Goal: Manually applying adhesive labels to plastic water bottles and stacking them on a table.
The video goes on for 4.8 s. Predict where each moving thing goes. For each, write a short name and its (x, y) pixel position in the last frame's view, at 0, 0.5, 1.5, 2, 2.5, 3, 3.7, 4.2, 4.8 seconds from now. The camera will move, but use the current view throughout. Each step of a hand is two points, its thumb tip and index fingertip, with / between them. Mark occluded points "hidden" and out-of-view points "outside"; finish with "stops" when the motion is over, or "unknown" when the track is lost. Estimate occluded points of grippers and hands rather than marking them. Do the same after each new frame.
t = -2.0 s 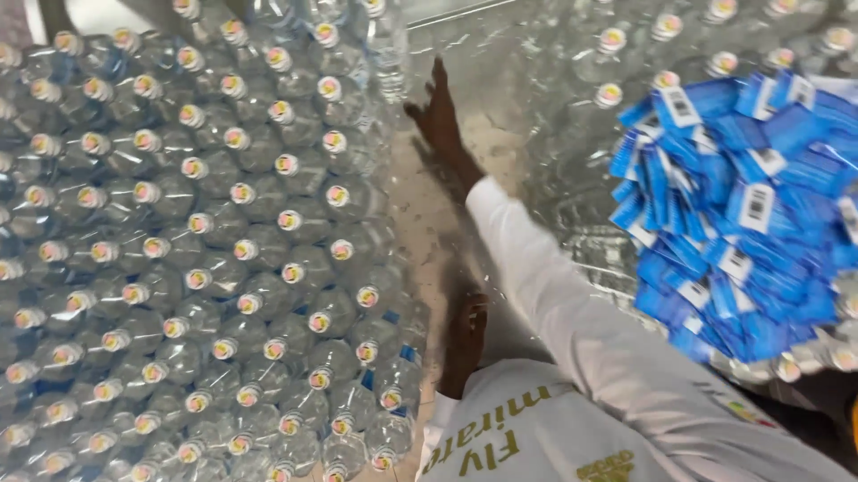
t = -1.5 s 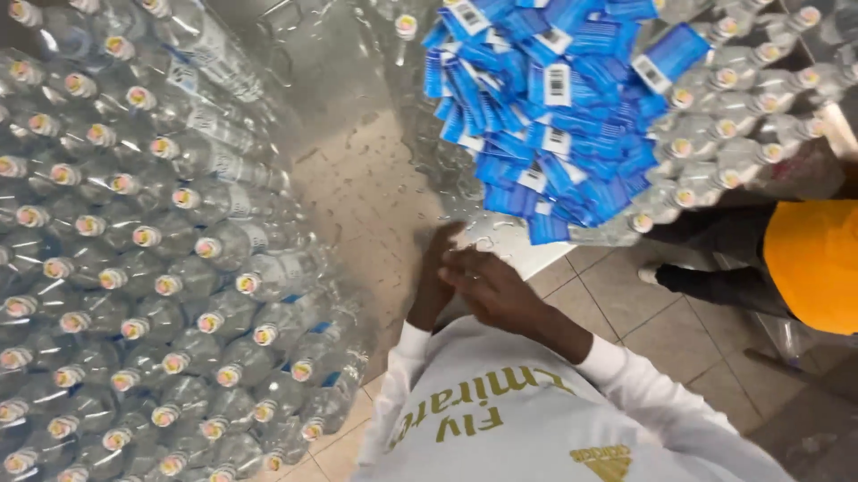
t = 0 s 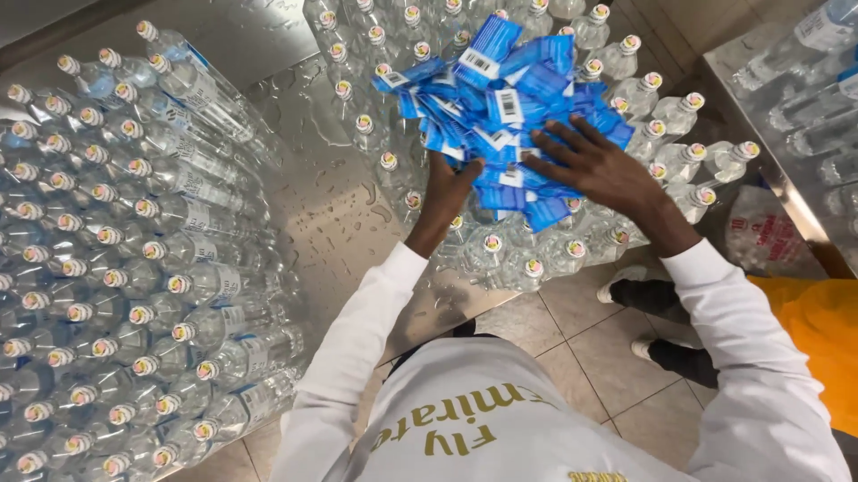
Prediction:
clear plastic water bottle: hidden hidden (385, 244) (335, 302) (317, 308) (293, 315) stops
blue and white Aqua Wells label: hidden hidden (393, 88) (360, 255) (329, 289) (333, 294) (339, 301) (344, 332) (340, 343)
left hand: (480, 159)/(452, 129) (442, 203)/(432, 170) (397, 258)/(374, 225) (346, 322)/(327, 284) (309, 284)/(317, 280) (316, 275)/(346, 295) (345, 316)/(326, 282) (346, 316)/(338, 326) (339, 329)/(330, 337)
right hand: (557, 162)/(522, 161) (624, 175)/(571, 147) (390, 94)/(385, 87) (377, 242)/(379, 229) (338, 253)/(341, 262) (346, 286)/(375, 297) (348, 245)/(378, 279) (354, 326)/(348, 306) (355, 334)/(352, 322)

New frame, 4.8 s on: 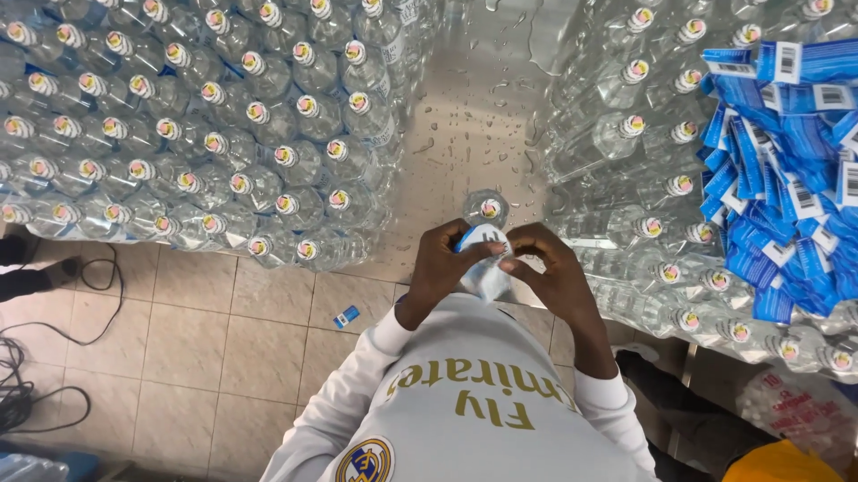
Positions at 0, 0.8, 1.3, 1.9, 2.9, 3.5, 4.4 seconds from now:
blue and white Aqua Wells label: (485, 260) (496, 193) (478, 199) (492, 198) (492, 201) (492, 198) hidden
left hand: (497, 248)/(477, 247) (478, 188)/(485, 165) (488, 207)/(497, 181) (477, 198)/(484, 186) (473, 207)/(483, 182) (470, 210)/(477, 185) (465, 206)/(469, 189)
right hand: (505, 261)/(507, 248) (506, 238)/(509, 231) (489, 242)/(488, 232) (495, 248)/(496, 244) (491, 234)/(495, 228) (515, 222)/(516, 195) (513, 221)/(515, 197)

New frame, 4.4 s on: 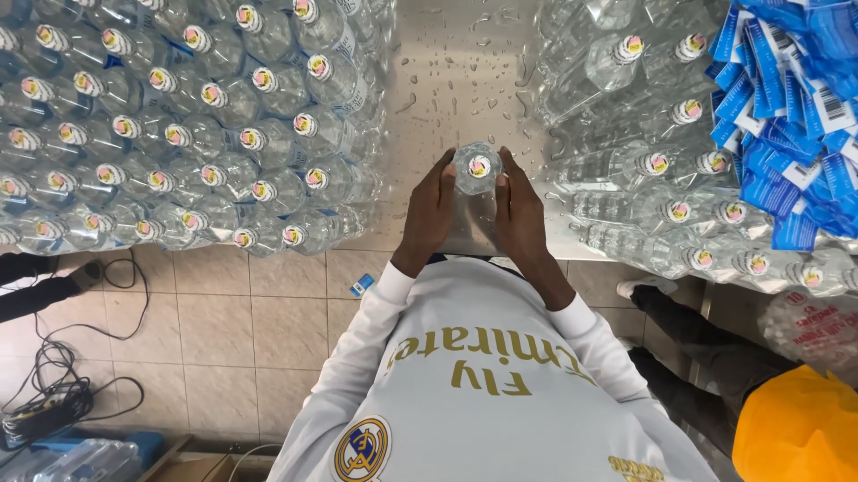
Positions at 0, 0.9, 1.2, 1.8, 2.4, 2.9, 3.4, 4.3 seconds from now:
clear plastic water bottle: (477, 169) (474, 170) (473, 171) (451, 74) outside outside stops
clear plastic water bottle: (607, 62) (607, 62) (607, 62) (607, 62) (607, 62) (586, 105) (520, 130) (509, 158)
left hand: (449, 169)/(453, 148) (441, 169)/(447, 163) (437, 165)/(441, 162) (409, 145)/(403, 127) (448, 148)/(458, 148) (470, 175)/(477, 178) (477, 193)/(489, 193) (471, 169)/(465, 135)
right hand: (503, 178)/(503, 151) (503, 182)/(502, 154) (463, 203)/(497, 157) (433, 109)/(459, 84) outside (609, 49)/(644, 36) (527, 134)/(545, 116) (718, 34)/(745, 27)

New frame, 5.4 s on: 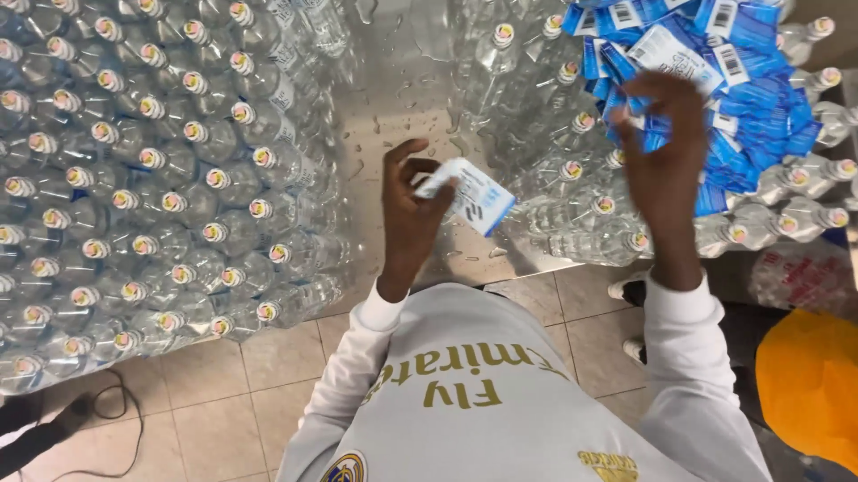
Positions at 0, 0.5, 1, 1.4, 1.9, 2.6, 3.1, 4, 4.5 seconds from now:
blue and white Aqua Wells label: (468, 194) (471, 201) (465, 221) (461, 235) (450, 242) (456, 242) (456, 206) (455, 175) (452, 179)
left hand: (456, 182)/(425, 145) (443, 199)/(446, 194) (439, 208)/(456, 216) (435, 201)/(461, 213) (442, 234)/(439, 220) (422, 224)/(443, 220) (433, 165)/(439, 188) (439, 179)/(462, 151) (435, 185)/(447, 159)
right hand: (608, 113)/(628, 91) (470, 171)/(498, 181) (439, 225)/(465, 249) (474, 190)/(499, 223) (454, 208)/(461, 206) (476, 214)/(472, 224) (474, 194)/(473, 191) (450, 218)/(460, 213) (465, 197)/(466, 194)

